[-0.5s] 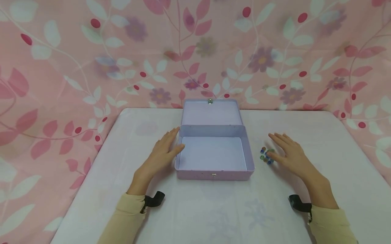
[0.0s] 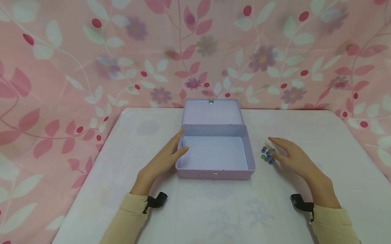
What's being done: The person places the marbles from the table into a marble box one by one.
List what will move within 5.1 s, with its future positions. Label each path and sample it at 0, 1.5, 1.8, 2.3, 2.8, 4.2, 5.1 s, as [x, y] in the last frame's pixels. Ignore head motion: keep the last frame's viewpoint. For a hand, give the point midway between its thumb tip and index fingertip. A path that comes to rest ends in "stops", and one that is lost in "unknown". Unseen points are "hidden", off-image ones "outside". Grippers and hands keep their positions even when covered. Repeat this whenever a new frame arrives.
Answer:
green glass marble: [273, 150] [272, 151] [272, 150] [273, 151] [274, 149] [254, 136] [236, 145]
right hand: [270, 146] [274, 152] [274, 152] [274, 154] [274, 150] [253, 137] [235, 147]

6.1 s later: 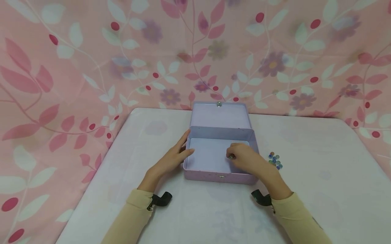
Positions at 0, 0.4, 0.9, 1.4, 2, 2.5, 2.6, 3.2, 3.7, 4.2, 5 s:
right hand: [229, 160] [231, 162] [230, 162] [228, 160] [235, 151] [247, 143] [249, 142] [266, 144] [273, 152] stops

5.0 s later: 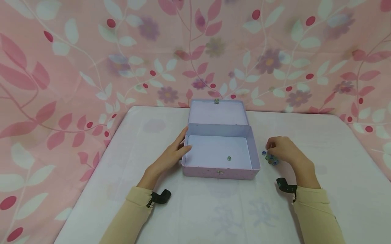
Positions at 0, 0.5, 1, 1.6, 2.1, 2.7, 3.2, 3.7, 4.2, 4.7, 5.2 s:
brown glass marble: [267, 150] [266, 141] [259, 140] [245, 144] [239, 148] [235, 152] [233, 154] [234, 155] [234, 156] [232, 162] [232, 162]
right hand: [268, 150] [264, 142] [257, 140] [245, 146] [237, 149] [233, 154] [231, 156] [232, 157] [232, 157] [231, 156] [231, 154]

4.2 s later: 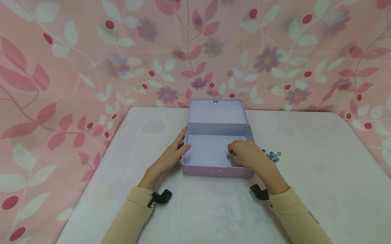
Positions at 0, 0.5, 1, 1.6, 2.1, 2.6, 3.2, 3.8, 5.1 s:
brown glass marble: [232, 154] [201, 136] stops
right hand: [231, 155] [230, 155] [230, 153] [236, 146] [242, 141] [247, 138] [251, 135] [266, 139] [276, 150]

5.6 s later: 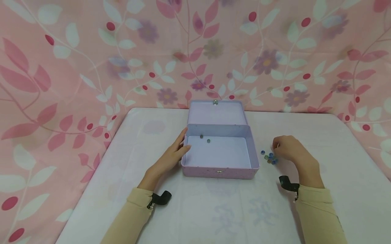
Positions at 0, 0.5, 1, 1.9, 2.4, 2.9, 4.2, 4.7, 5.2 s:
pale blue-green glass marble: [275, 150] [272, 139] [261, 138] [245, 141] [236, 149] [232, 152] [210, 140] stops
right hand: [275, 149] [271, 139] [260, 137] [243, 143] [234, 150] [229, 154] [230, 154] [233, 150] [239, 145]

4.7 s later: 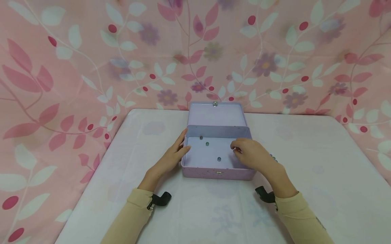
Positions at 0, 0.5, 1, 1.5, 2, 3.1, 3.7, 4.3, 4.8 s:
dark blue glass marble: [262, 153] [262, 153] [262, 153] [262, 153] [262, 153] [261, 152] [261, 151] [261, 144] [257, 141]
right hand: [233, 151] [238, 146] [250, 139] [260, 139] [262, 149] [261, 152] [261, 151] [260, 145] [256, 141]

